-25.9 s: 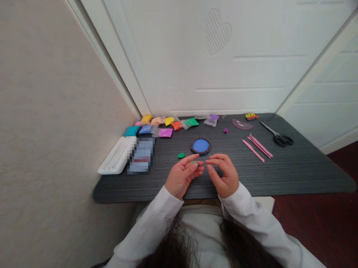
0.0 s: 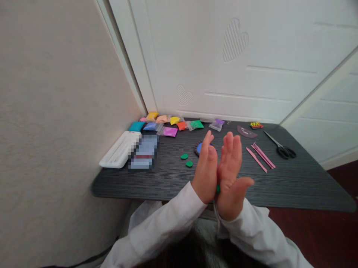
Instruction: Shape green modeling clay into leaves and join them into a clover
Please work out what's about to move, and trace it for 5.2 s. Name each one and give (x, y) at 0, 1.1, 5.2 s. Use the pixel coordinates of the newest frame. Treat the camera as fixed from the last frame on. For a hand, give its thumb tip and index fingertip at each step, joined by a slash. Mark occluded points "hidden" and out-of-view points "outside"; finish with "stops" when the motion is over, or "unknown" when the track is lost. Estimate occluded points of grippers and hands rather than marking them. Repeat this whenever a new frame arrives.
green clay piece: (218, 189) (220, 187) (209, 168)
left hand: (209, 148)/(210, 132) (208, 149)/(211, 134) (198, 144)/(212, 140)

